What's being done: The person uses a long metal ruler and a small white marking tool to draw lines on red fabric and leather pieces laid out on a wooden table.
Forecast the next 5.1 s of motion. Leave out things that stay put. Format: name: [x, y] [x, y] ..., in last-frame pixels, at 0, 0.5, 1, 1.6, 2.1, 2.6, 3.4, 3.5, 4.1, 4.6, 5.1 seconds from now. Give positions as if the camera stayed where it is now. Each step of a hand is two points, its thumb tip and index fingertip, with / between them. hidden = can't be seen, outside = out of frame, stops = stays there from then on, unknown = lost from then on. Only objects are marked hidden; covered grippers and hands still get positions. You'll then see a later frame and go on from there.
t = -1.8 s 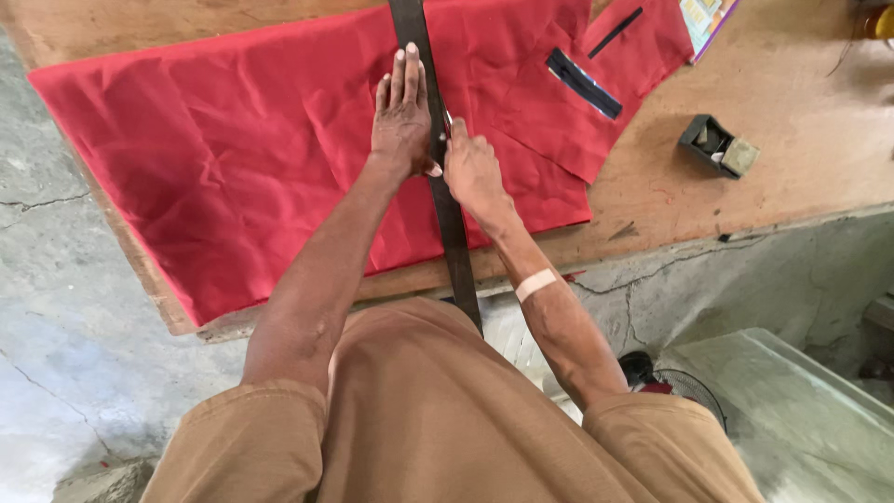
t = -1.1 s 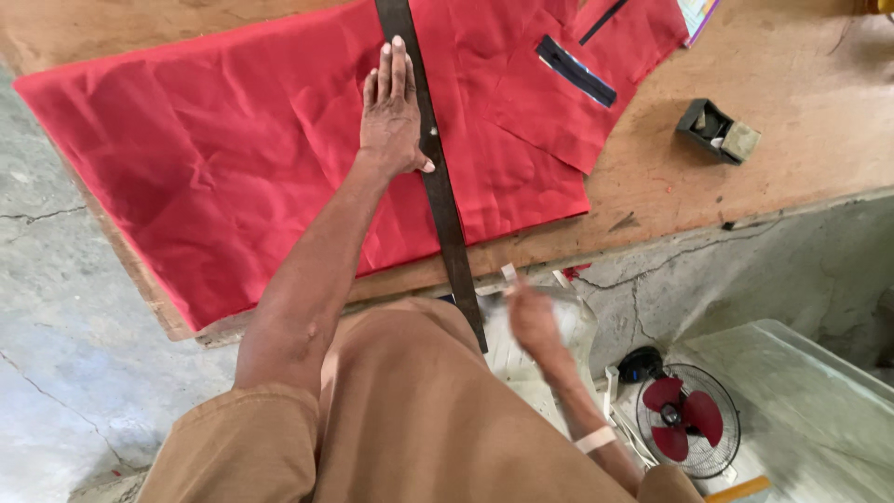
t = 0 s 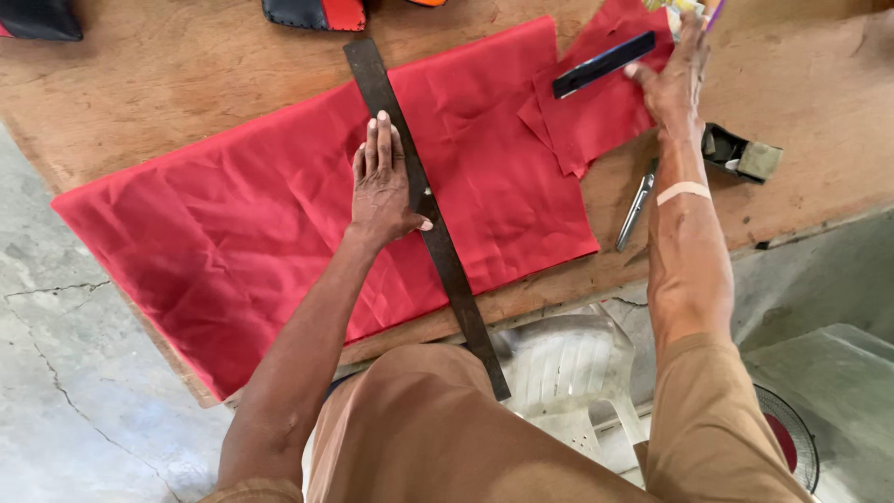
silver utility knife: [636, 207] [636, 207] [636, 207] [636, 207] [636, 207] [636, 207] [383, 110] [353, 110] [345, 121] [413, 234] [507, 21]
red panel with wide dark zipper: [610, 92] [569, 89] [228, 254] [296, 221] stops
red panel with thin black zipper: [608, 31] [559, 28] [198, 193] [226, 185] stops
left hand: [431, 227]/[389, 123] [432, 227]/[391, 130] [424, 215]/[380, 132] [425, 234]/[372, 132] [426, 234]/[375, 130] [430, 229]/[382, 129] [423, 232]/[371, 131] [420, 232]/[371, 133] [416, 232]/[382, 130] stops
right hand: [641, 63]/[688, 24] [554, 77]/[577, 50] [242, 227]/[250, 160] [522, 75]/[524, 21] [521, 61]/[527, 22] [621, 224]/[643, 223] [431, 110]/[433, 104] [404, 103]/[411, 95] [390, 128]/[402, 109] [451, 222]/[459, 213] [530, 33]/[542, 6]

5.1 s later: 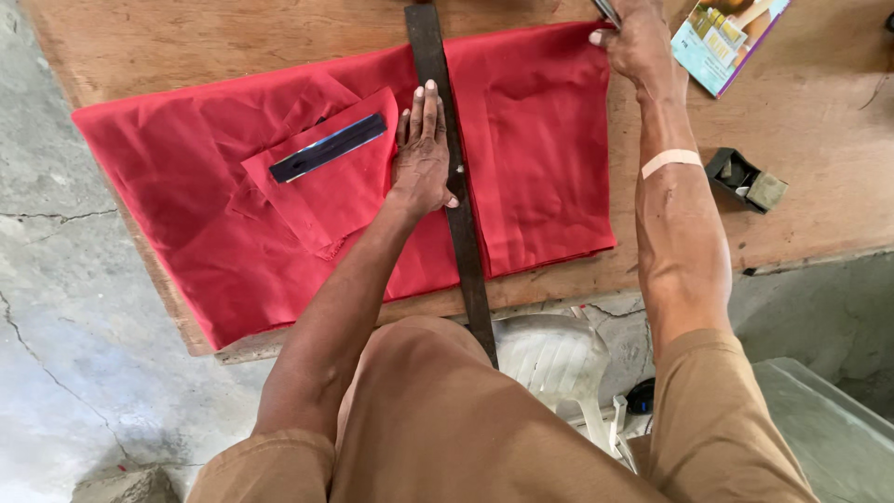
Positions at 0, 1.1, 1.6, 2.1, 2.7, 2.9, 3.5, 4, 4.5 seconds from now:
silver utility knife: [608, 13] [426, 57] [465, 185] [489, 307] [719, 64] [675, 15] [546, 55] [472, 53] [463, 72]
narrow folded red fabric section: [538, 147] [541, 146] [541, 146] [541, 146] [541, 146] [550, 150] [559, 147] stops
left hand: [459, 208]/[435, 99] [454, 208]/[436, 99] [452, 200]/[437, 97] [456, 208]/[435, 99] [467, 206]/[451, 93] stops
right hand: [594, 35]/[611, 11] [449, 72]/[461, 69] [465, 172]/[475, 165] [486, 303]/[495, 289] [642, 58]/[647, 47] [628, 28]/outside [506, 73]/[515, 71] [467, 68]/[475, 64] [461, 90]/[474, 75]

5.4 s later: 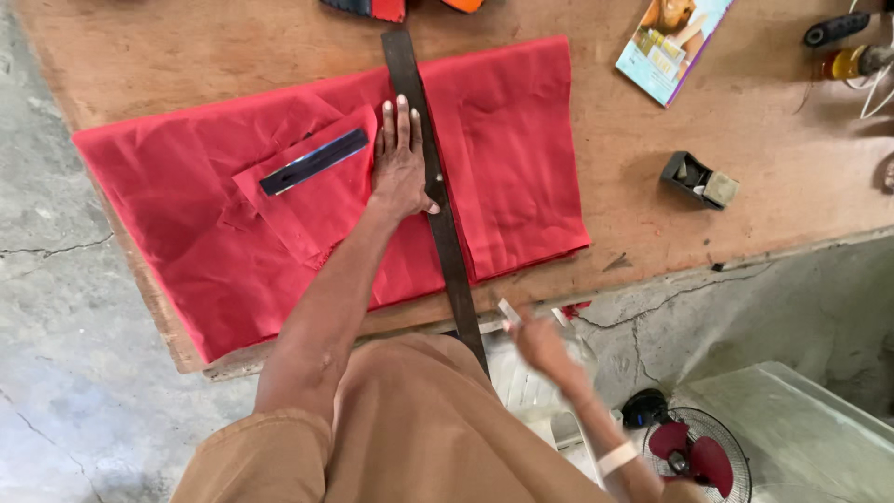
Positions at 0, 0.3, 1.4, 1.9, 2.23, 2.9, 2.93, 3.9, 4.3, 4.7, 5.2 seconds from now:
silver utility knife: [510, 314] [578, 54] [442, 81] [424, 70] [442, 137] [558, 27] [554, 25] [423, 76] [433, 106] [468, 256] [565, 157]
right hand: [506, 312]/[515, 290] [575, 70]/[573, 52] [438, 100]/[446, 92] [425, 100]/[435, 82] [445, 163]/[455, 137] [552, 52]/[561, 32] [551, 48]/[559, 28] [425, 95]/[435, 93] [437, 131]/[442, 121] [470, 278]/[477, 261] [554, 175]/[558, 175]

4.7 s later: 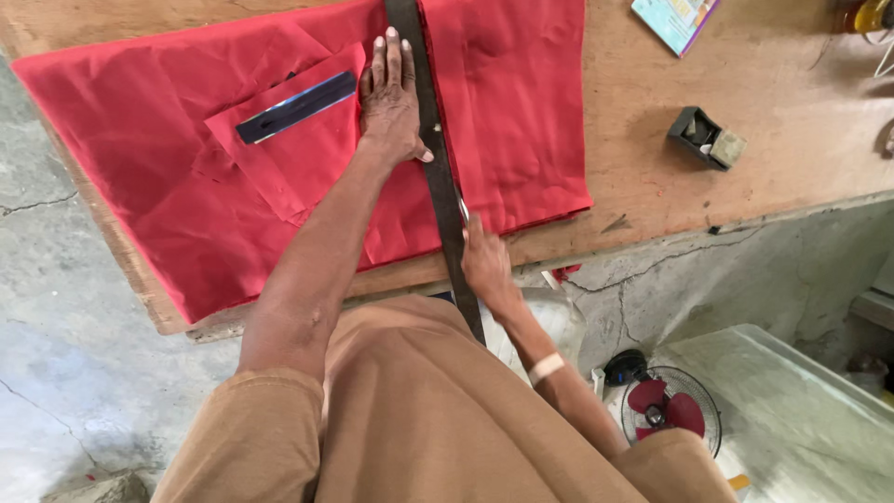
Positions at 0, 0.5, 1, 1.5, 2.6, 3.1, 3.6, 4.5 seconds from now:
silver utility knife: [464, 211] [576, 101] outside [620, 6] [484, 257] [651, 166] [654, 134] [661, 149]
long dark metal ruler: [436, 145] [434, 145] [435, 138] [446, 140] [448, 171] [461, 169] [471, 156] [471, 156]
narrow folded red fabric section: [514, 105] [514, 105] [529, 112] [527, 114] [527, 114] [535, 121] [564, 118] [563, 109]
left hand: [430, 159]/[400, 42] [428, 160]/[400, 39] [428, 161]/[400, 42] [429, 152]/[409, 48] [452, 229]/[431, 147] [459, 231]/[439, 147] [460, 230]/[442, 144] [460, 225]/[443, 140]
right hand: [466, 234]/[473, 217] [558, 124]/[563, 125] [605, 9]/outside [593, 34]/[597, 34] [479, 269]/[483, 245] [586, 170]/[616, 178] [594, 156]/[626, 151] [627, 170]/[646, 163]

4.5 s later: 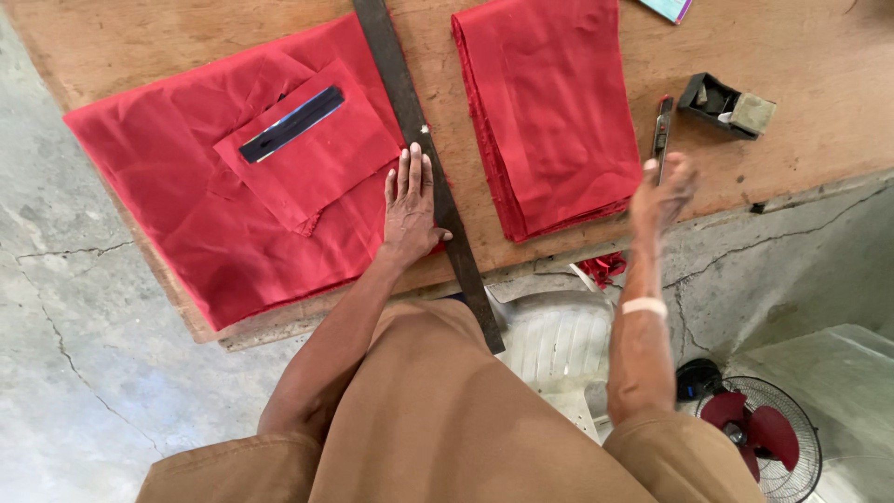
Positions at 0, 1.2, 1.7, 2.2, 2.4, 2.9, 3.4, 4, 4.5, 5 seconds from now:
silver utility knife: [661, 140] [677, 172] stops
long dark metal ruler: [426, 151] [426, 151] [426, 151] [426, 151] [426, 151] [435, 161] [439, 167] [441, 163] [497, 180] [604, 128]
narrow folded red fabric section: [548, 109] [633, 158] [582, 69] outside outside stops
red panel with thin black zipper: [267, 89] [267, 89] [267, 89] [267, 89] [267, 89] [313, 98] [313, 98] [317, 96] [323, 95] [318, 89]
left hand: [453, 238]/[422, 154] [598, 131]/[620, 100] [483, 94]/[508, 1] outside outside [327, 133]/[291, 93] [323, 134]/[298, 100] [325, 131]/[299, 90] [328, 132]/[301, 88] [323, 131]/[295, 82]
right hand: [647, 167]/[668, 157] [510, 263]/[495, 269] [647, 125]/[638, 102] outside [461, 59]/[472, 48] [447, 211]/[469, 190] [466, 206]/[472, 202] [472, 294]/[500, 282] [515, 300]/[522, 309] [572, 247]/[584, 258]

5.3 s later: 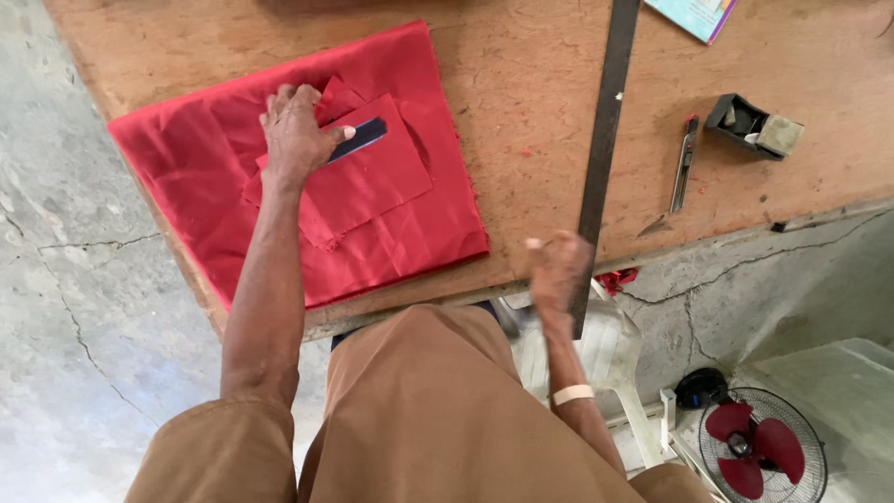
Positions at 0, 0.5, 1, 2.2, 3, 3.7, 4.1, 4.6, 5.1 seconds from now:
large folded red fabric: [300, 170] [295, 183] [299, 182] [378, 157] stops
red panel with wide dark zipper: [358, 166] [358, 166] [358, 166] [425, 155] [446, 109] [443, 101] [444, 94] [439, 102] [439, 102]
red panel with thin black zipper: [337, 99] [262, 202] [262, 202] [406, 99] [334, 193] [387, 211] [387, 211] [372, 217] [423, 269]
left hand: [347, 137]/[317, 100] [393, 72]/[387, 43] [398, 69]/[395, 49] [356, 171]/[327, 155] [278, 181]/[272, 170] [380, 89]/[369, 92] [381, 75]/[370, 80] [352, 188]/[335, 154] [396, 280]/[397, 257]
right hand: [531, 244]/[559, 236] [453, 242]/[475, 229] [466, 239]/[479, 228] [480, 148]/[497, 133] [512, 95]/[518, 94] [513, 96]/[520, 95] [514, 91]/[520, 94] [519, 161]/[526, 155] [454, 264]/[449, 245]

